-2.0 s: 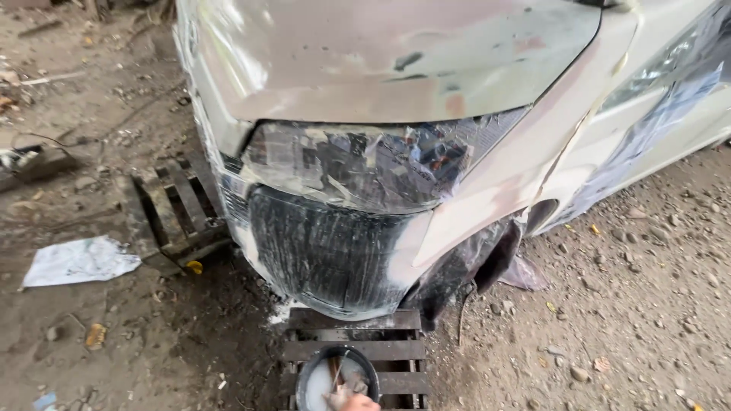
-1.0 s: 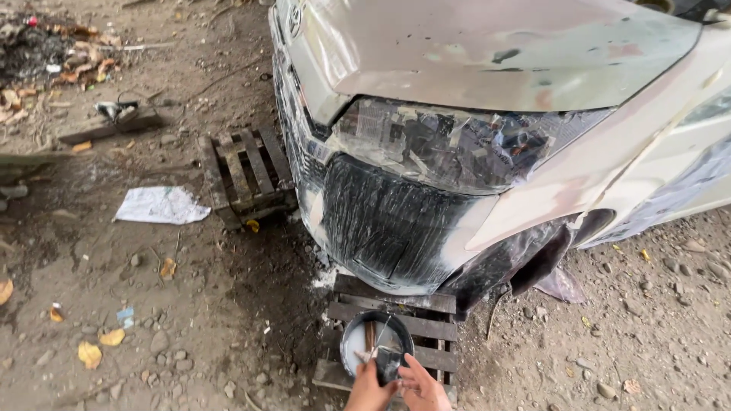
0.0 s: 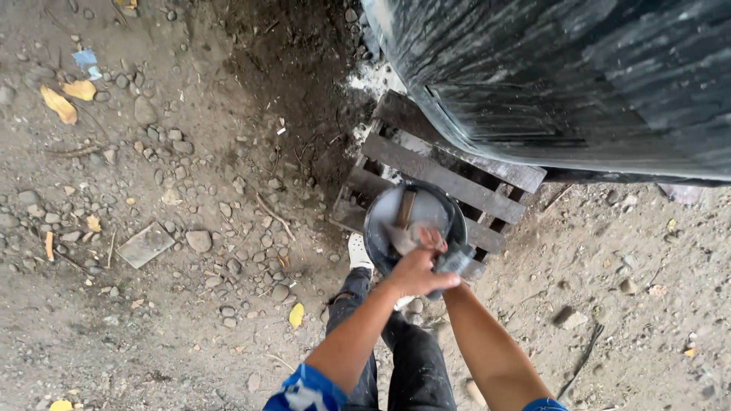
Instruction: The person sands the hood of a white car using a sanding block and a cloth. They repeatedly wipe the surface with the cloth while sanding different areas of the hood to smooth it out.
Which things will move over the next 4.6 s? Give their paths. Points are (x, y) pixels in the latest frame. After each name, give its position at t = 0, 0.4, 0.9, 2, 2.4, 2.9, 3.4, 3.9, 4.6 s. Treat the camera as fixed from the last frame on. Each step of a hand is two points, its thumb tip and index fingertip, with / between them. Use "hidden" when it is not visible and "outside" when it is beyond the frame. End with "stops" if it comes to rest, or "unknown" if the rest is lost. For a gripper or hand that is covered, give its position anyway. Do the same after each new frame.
dark sanding block: (453, 263) (472, 273) (405, 217) (442, 138) hidden hidden hidden hidden hidden
beige cloth rag: (411, 236) (417, 242) (438, 241) hidden hidden hidden hidden hidden hidden
black water bucket: (415, 232) (423, 239) (401, 227) (401, 227) (401, 227) (401, 227) hidden hidden hidden
left hand: (458, 281)/(450, 256) (474, 294)/(462, 273) (412, 232)/(407, 227) (472, 167)/(417, 135) unknown
right hand: (413, 254)/(424, 229) (404, 247)/(419, 230) (442, 233)/(431, 230) unknown

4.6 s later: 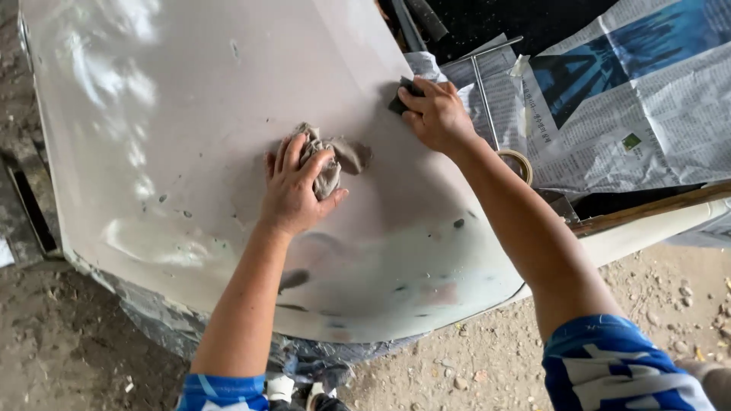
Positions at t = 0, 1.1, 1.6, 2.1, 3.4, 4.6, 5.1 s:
dark sanding block: (407, 97) (431, 105) (424, 117) (405, 127) (478, 214) (441, 143) (429, 156)
left hand: (343, 194)/(328, 154) (340, 198)/(327, 157) (342, 200)/(325, 156) (341, 201)/(324, 157) (341, 196)/(323, 152) (336, 186)/(321, 148) (326, 183)/(313, 146)
right hand: (413, 126)/(406, 99) (435, 144)/(428, 117) (433, 149)/(425, 123) (418, 161)/(406, 137) (475, 233)/(466, 208) (440, 168)/(433, 143) (430, 180)/(417, 156)

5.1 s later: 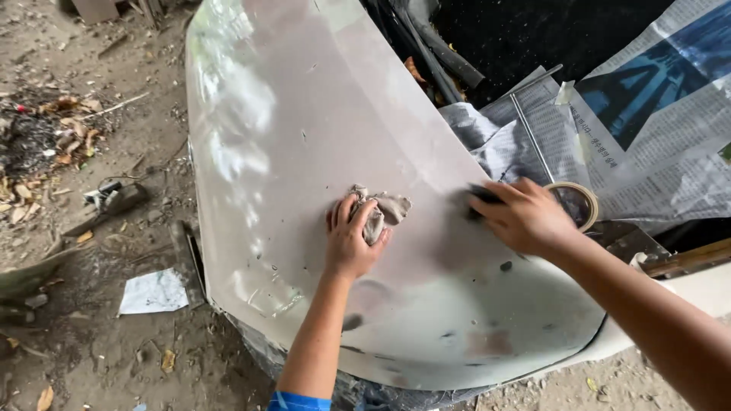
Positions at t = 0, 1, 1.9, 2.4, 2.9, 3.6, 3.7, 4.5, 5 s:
dark sanding block: (482, 201) (489, 223) (409, 128) (397, 113) (390, 104) (418, 143) (454, 187) (431, 164) (458, 198)
right hand: (486, 223)/(470, 201) (489, 238)/(471, 215) (421, 155)/(410, 137) (403, 132)/(395, 114) (398, 125)/(389, 109) (430, 156)/(420, 137) (453, 191)/(441, 170) (444, 186)/(430, 169) (465, 215)/(451, 197)

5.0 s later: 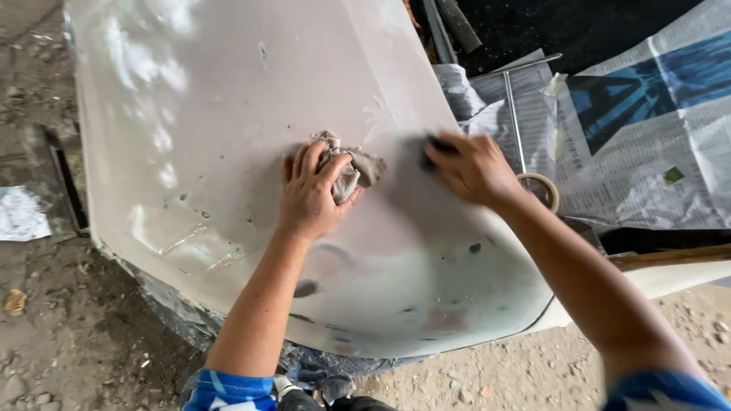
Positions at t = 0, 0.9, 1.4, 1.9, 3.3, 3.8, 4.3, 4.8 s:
dark sanding block: (436, 153) (507, 225) (551, 211) (423, 189) (433, 165) (410, 106) (412, 87) (461, 158)
beige cloth rag: (348, 167) (450, 191) (487, 233) (484, 243) (488, 207) (501, 211) (531, 205) (530, 232)
left hand: (356, 190)/(344, 157) (456, 206)/(454, 195) (554, 279)/(531, 217) (435, 211)/(412, 183) (424, 172)/(434, 148) (417, 132)/(422, 107) (434, 118)/(413, 103) (458, 152)/(453, 130)
right hand: (441, 173)/(429, 152) (504, 251)/(505, 224) (535, 216)/(589, 196) (455, 274)/(484, 204) (480, 228)/(493, 191) (494, 224)/(510, 190) (522, 215)/(545, 186) (523, 237)/(549, 214)

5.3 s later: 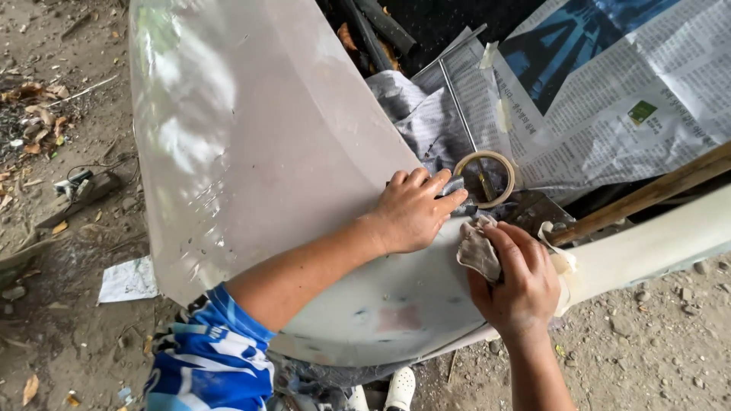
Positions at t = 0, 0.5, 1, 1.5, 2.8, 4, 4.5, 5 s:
dark sanding block: (453, 192) (415, 167) (378, 144) (430, 202) (377, 156) (417, 207) (371, 185) (333, 160)
beige cloth rag: (480, 248) (482, 256) (513, 254) (520, 263) (480, 255) (479, 254) (481, 260) (483, 261)
left hand: (439, 204)/(453, 185) (415, 166)/(419, 155) (397, 173)/(404, 153) (421, 224)/(432, 193) (369, 168)/(365, 138) (397, 215)/(409, 189) (371, 204)/(376, 178) (355, 193)/(357, 170)
right hand: (476, 257)/(490, 226) (479, 261)/(493, 231) (505, 258)/(529, 238) (525, 267)/(544, 251) (480, 266)/(489, 233) (479, 262)/(487, 232) (482, 268)/(489, 239) (484, 272)/(493, 246)

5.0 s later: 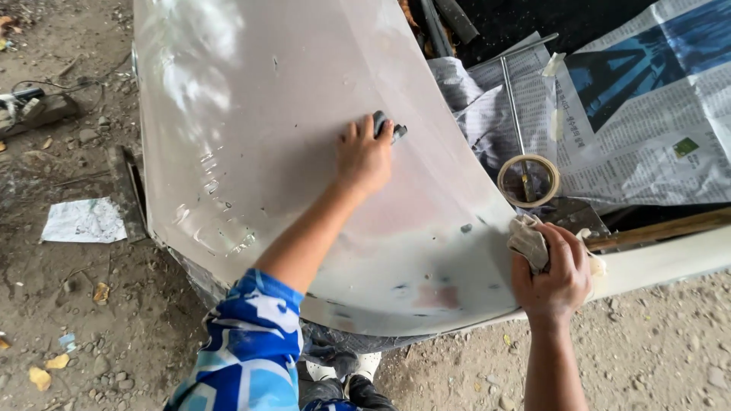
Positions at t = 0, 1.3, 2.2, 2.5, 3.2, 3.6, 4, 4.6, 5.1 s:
dark sanding block: (387, 127) (437, 137) (481, 171) (445, 122) (441, 155) (446, 152) (450, 150) (448, 163) (452, 164)
beige cloth rag: (528, 241) (527, 245) (536, 241) (538, 244) (410, 134) (391, 126) (375, 119) (298, 147) (298, 150)
left hand: (403, 163)/(407, 141) (441, 167)/(442, 143) (468, 166)/(466, 138) (452, 146)/(448, 114) (424, 134)/(410, 129) (493, 121)/(490, 124) (378, 133)/(372, 102) (316, 173)/(302, 136) (314, 170)/(300, 138)
right hand: (527, 251)/(541, 229) (523, 249)/(542, 230) (533, 250)/(551, 228) (544, 249)/(557, 226) (424, 149)/(456, 131) (466, 183)/(455, 156) (456, 166)/(447, 148) (453, 176)/(442, 158) (450, 174)/(445, 154)

